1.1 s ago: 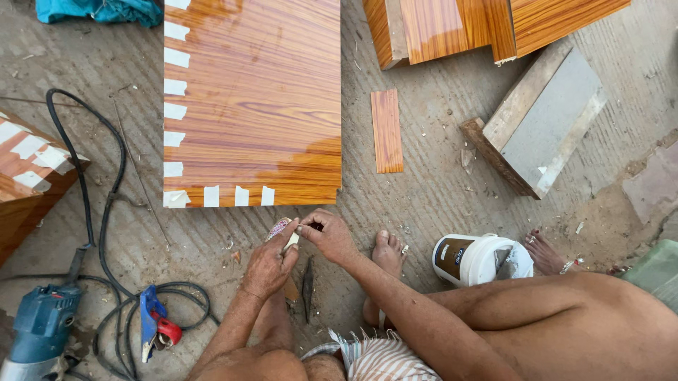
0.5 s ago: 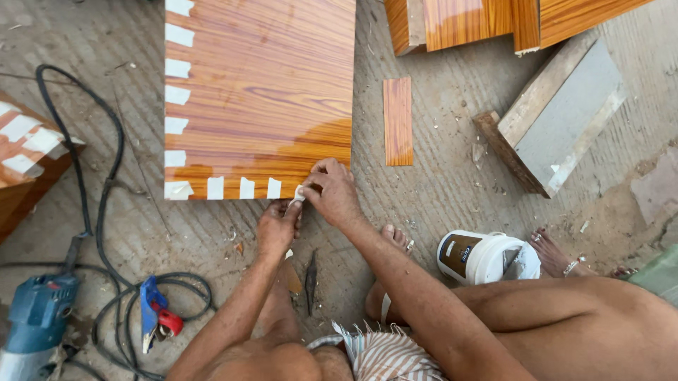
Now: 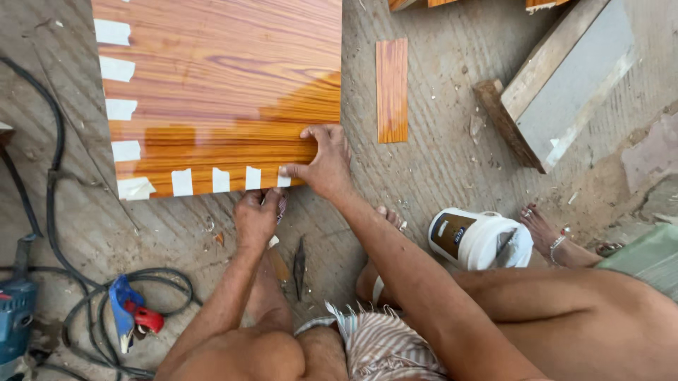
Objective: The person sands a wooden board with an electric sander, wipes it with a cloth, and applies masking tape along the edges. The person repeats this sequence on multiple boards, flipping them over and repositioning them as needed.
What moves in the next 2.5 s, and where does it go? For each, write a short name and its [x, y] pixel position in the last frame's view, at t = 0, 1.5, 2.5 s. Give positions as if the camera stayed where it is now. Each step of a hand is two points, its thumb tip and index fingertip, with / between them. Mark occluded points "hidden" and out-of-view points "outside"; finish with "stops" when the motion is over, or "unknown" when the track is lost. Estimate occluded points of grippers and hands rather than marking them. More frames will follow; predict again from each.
masking tape roll: [272, 241] [296, 221] hidden
left hand: [276, 188]/[274, 195] [301, 227]/[297, 193] [295, 190]/[296, 202]
right hand: [282, 170]/[307, 137] [304, 209]/[306, 200] [296, 170]/[327, 136]

